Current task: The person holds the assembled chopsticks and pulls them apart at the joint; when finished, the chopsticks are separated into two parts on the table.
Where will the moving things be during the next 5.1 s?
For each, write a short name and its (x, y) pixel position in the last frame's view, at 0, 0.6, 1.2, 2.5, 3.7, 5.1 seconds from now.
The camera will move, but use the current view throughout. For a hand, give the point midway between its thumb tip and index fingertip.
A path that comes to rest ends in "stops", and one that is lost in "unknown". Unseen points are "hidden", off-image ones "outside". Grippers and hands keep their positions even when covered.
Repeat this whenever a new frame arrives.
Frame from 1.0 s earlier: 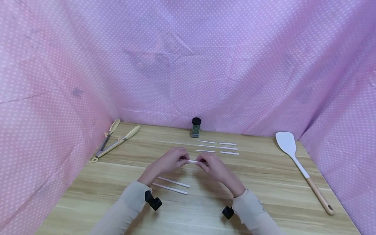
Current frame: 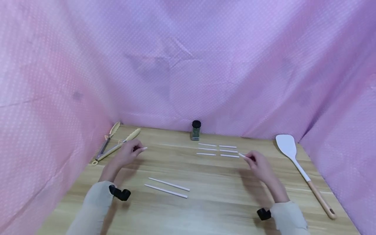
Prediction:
white chopstick tip half: (140, 149) (164, 155) (191, 160) (208, 160) (207, 160) (205, 160)
white chopstick handle half: (246, 157) (248, 162) (238, 163) (230, 162) stops
left hand: (142, 151) (165, 156) (191, 162) (209, 162) (207, 162) (155, 179)
right hand: (246, 160) (250, 163) (238, 164) (229, 164) (227, 161) (186, 185)

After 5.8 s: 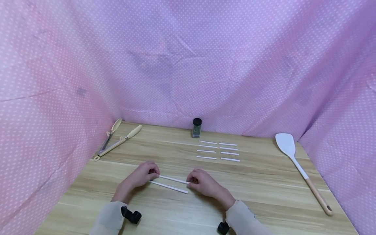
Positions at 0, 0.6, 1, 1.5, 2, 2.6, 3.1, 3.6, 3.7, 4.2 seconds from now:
white chopstick tip half: (163, 177) (172, 164) (186, 161) (186, 161) (188, 161) (190, 159) (190, 158) (142, 142) (145, 144) (174, 154)
white chopstick handle half: (182, 181) (193, 167) (204, 163) (204, 164) (205, 163) (205, 163) (205, 161) (249, 154) (250, 154) (244, 160)
left hand: (156, 178) (169, 166) (183, 164) (189, 165) (190, 165) (191, 162) (191, 161) (143, 144) (146, 146) (174, 156)
right hand: (185, 186) (196, 170) (201, 166) (196, 166) (197, 166) (200, 164) (201, 163) (249, 157) (250, 156) (244, 162)

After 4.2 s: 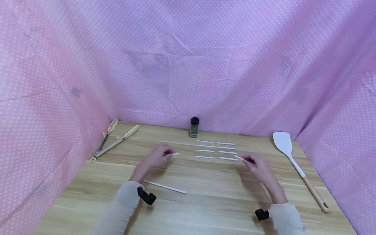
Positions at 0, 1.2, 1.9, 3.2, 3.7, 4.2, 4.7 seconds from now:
white chopstick tip half: (172, 155) (206, 164) stops
white chopstick handle half: (242, 159) (229, 167) stops
white chopstick tip half: (154, 184) (154, 184) (154, 184) (154, 184) (158, 184) (169, 178) (183, 167)
white chopstick handle half: (176, 190) (176, 190) (176, 190) (176, 190) (178, 190) (190, 178) (201, 169)
left hand: (172, 157) (208, 167) (208, 166) (156, 185) (154, 185) (165, 180) (183, 170)
right hand: (242, 161) (227, 169) (226, 168) (186, 190) (180, 195) (191, 181) (196, 172)

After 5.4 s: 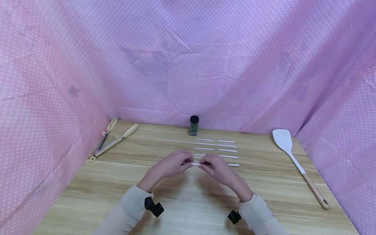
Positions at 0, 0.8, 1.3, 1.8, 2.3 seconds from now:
white chopstick tip half: (187, 163) (190, 160) (152, 146) (189, 165) (205, 170)
white chopstick handle half: (204, 165) (206, 163) (247, 161) (236, 169) (229, 172)
left hand: (192, 166) (189, 161) (153, 148) (189, 168) (206, 173)
right hand: (197, 168) (204, 164) (246, 163) (235, 172) (228, 175)

